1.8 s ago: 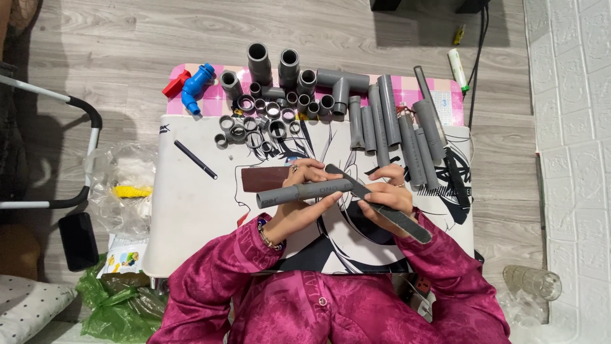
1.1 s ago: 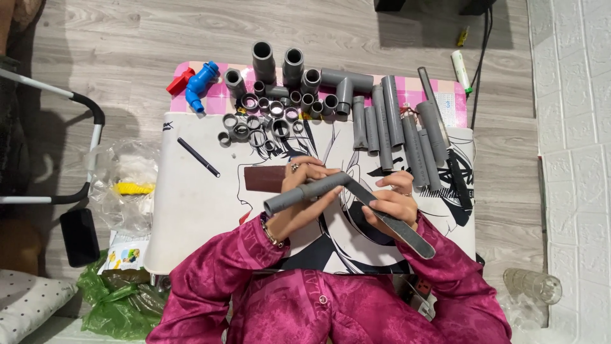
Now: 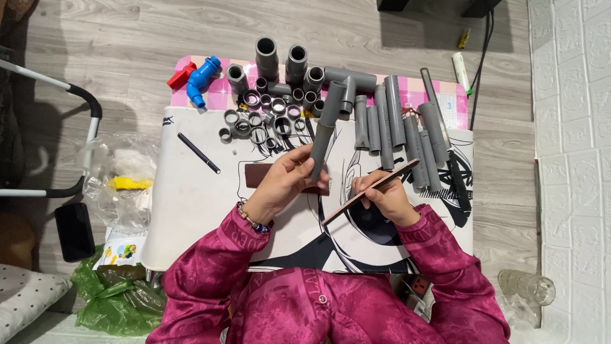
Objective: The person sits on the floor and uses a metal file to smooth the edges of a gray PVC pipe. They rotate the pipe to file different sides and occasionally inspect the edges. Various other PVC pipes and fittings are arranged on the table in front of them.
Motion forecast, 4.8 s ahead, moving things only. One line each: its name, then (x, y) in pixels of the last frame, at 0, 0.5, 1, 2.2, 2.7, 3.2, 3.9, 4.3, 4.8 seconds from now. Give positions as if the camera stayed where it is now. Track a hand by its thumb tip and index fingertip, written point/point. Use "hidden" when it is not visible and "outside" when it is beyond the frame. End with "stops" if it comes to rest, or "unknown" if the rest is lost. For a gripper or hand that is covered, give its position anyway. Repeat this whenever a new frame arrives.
gray PVC pipe with tapered tip: (326, 129) (321, 139) (320, 141) (312, 135) (310, 134) (322, 140) (319, 138) (323, 140) (309, 136)
flat black sanding file: (370, 192) (373, 200) (358, 196) (377, 167) (397, 173) (387, 191) (396, 182) (388, 174) (454, 137)
left hand: (311, 160)/(321, 144) (319, 170)/(325, 153) (325, 174)/(322, 159) (329, 170)/(316, 158) (324, 168)/(313, 159) (317, 172)/(330, 148) (316, 169)/(329, 150) (320, 172)/(331, 152) (310, 166)/(322, 143)
right hand: (365, 190)/(360, 190) (361, 204)/(362, 201) (332, 196)/(338, 192) (350, 171)/(348, 169) (361, 157)/(358, 159) (364, 206)/(362, 208) (366, 197)/(370, 194) (353, 187)/(354, 189) (423, 149)/(426, 144)

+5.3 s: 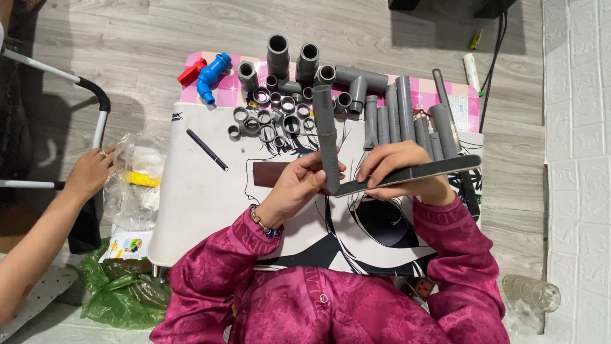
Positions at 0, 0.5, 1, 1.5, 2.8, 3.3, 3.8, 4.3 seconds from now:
gray PVC pipe with tapered tip: (327, 139) (324, 136) (325, 135) (284, 132) (306, 164) (302, 163) (293, 154) (303, 172)
flat black sanding file: (404, 175) (398, 170) (394, 173) (422, 181) (384, 174) (391, 166) (421, 131) (382, 168)
left hand: (324, 173)/(335, 152) (323, 172)/(332, 149) (323, 170)/(331, 148) (305, 159)/(299, 131) (329, 178)/(324, 158) (325, 181)/(321, 161) (316, 166)/(306, 148) (333, 183)/(328, 159)
right hand: (362, 189)/(370, 189) (356, 183)/(363, 182) (348, 186)/(357, 186) (372, 184)/(379, 186) (362, 196)/(362, 182) (366, 187)/(367, 174) (408, 139)/(407, 142) (349, 168)/(353, 164)

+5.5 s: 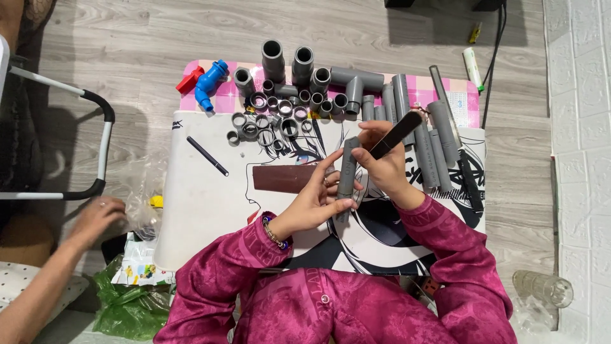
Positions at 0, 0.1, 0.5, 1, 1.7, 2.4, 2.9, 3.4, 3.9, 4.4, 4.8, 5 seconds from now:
gray PVC pipe with tapered tip: (347, 179) (347, 178) (339, 187) (343, 188) (345, 185) (334, 187) (332, 178) (319, 168) (336, 178) (341, 186) (336, 190) (338, 190)
flat black sanding file: (384, 144) (382, 147) (372, 153) (445, 143) (373, 179) (401, 159) (374, 186) (378, 160) stops
black-handled saw blade: (456, 140) (456, 140) (456, 140) (456, 140) (456, 140) (456, 140) (456, 140) (456, 140) (463, 143) (393, 184) (378, 195) (379, 198)
left hand: (349, 200)/(341, 147) (349, 202)/(341, 147) (351, 205)/(330, 142) (350, 203)/(335, 147) (351, 197)/(334, 149) (336, 183)/(342, 168) (328, 172)/(337, 171) (321, 164)/(320, 156) (336, 187)/(338, 168) (345, 193)/(338, 175) (340, 184)/(337, 169) (341, 186)/(337, 172)
right hand: (353, 147)/(359, 123) (351, 148)/(353, 127) (341, 154)/(342, 139) (444, 137)/(414, 123) (367, 181)/(360, 155) (400, 154)/(386, 138) (364, 183)/(357, 159) (405, 155)/(400, 137) (469, 196)/(479, 199) (410, 227)/(407, 212) (409, 252)/(405, 226) (413, 262)/(407, 228)

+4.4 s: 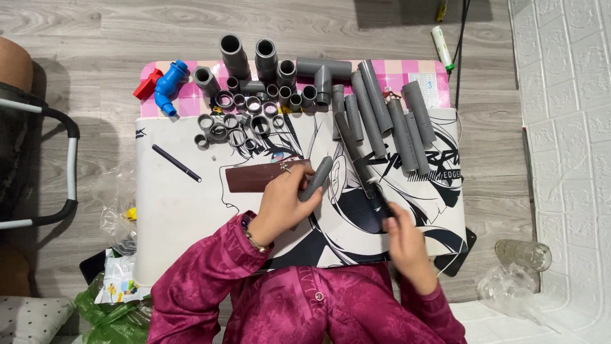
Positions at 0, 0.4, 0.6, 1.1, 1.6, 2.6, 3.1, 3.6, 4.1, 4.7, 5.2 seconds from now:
gray PVC pipe with tapered tip: (311, 188) (308, 193) (310, 193) (311, 193) (305, 188) (388, 174) stops
black-handled saw blade: (368, 178) (352, 191) (354, 194) (342, 193) (462, 154) (467, 127) (476, 150) (459, 120) (470, 125) (481, 121) (444, 126)
short gray PVC pipe: (417, 143) (417, 143) (417, 143) (417, 143) (417, 143) (417, 143) (417, 143) (417, 143) (422, 118) (415, 124) (439, 100)
left hand: (321, 192)/(312, 173) (315, 183)/(310, 168) (316, 184)/(310, 171) (315, 183)/(310, 172) (309, 180)/(306, 160) (292, 155)/(292, 130) (63, 178)/(56, 169) (337, 141)/(347, 133) (414, 152)/(424, 144) (421, 162)/(424, 155) (393, 116)/(400, 95)
right hand: (389, 218)/(386, 202) (390, 243)/(384, 218) (396, 252)/(386, 220) (379, 253)/(375, 227) (449, 223)/(461, 198) (440, 184)/(461, 166) (457, 201)/(475, 182) (438, 182)/(455, 164) (444, 184)/(462, 164) (450, 181)/(469, 163) (430, 181)/(440, 159)

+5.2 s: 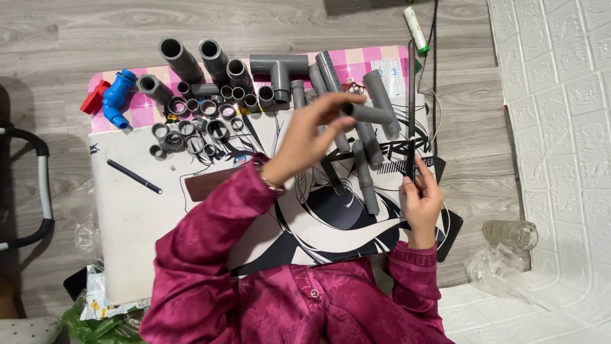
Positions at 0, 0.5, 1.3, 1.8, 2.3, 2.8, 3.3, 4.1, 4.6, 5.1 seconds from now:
black-handled saw blade: (411, 124) (413, 123) (317, 193) (307, 196) (301, 208) (299, 210) (299, 210) (300, 209) (287, 194) (299, 206)
short gray PVC pipe: (368, 114) (313, 146) (201, 192) (222, 178) (209, 188) (215, 191) (214, 192) (213, 186) stops
left hand: (354, 119)/(359, 95) (275, 135)/(290, 118) (234, 203)/(226, 179) (251, 178)/(249, 168) (244, 189)/(242, 173) (250, 187)/(244, 175) stops
right hand: (407, 180)/(416, 156) (407, 179)/(416, 156) (357, 247)/(346, 223) (345, 249)/(336, 227) (340, 257)/(332, 236) (333, 258)/(332, 242) (334, 257)/(330, 238) (334, 254)/(326, 233) (320, 240)/(310, 224) (334, 253)/(328, 229)

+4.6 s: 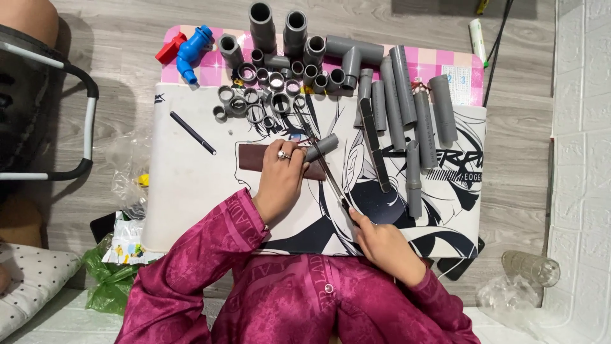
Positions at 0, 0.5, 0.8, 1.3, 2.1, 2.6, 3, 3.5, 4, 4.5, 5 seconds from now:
black-handled saw blade: (332, 180) (342, 194) (344, 195) (344, 196) (352, 205) (341, 183) (339, 180) (350, 194) (353, 190) (381, 169) (343, 181)
right hand: (358, 231)/(350, 214) (369, 247)/(368, 222) (374, 247)/(371, 221) (366, 244)/(366, 219) (380, 254)/(377, 229) (366, 229)/(365, 207) (361, 227)/(361, 205) (376, 242)/(375, 219) (379, 241)/(377, 216) (385, 234)/(395, 211) (365, 227)/(368, 207)

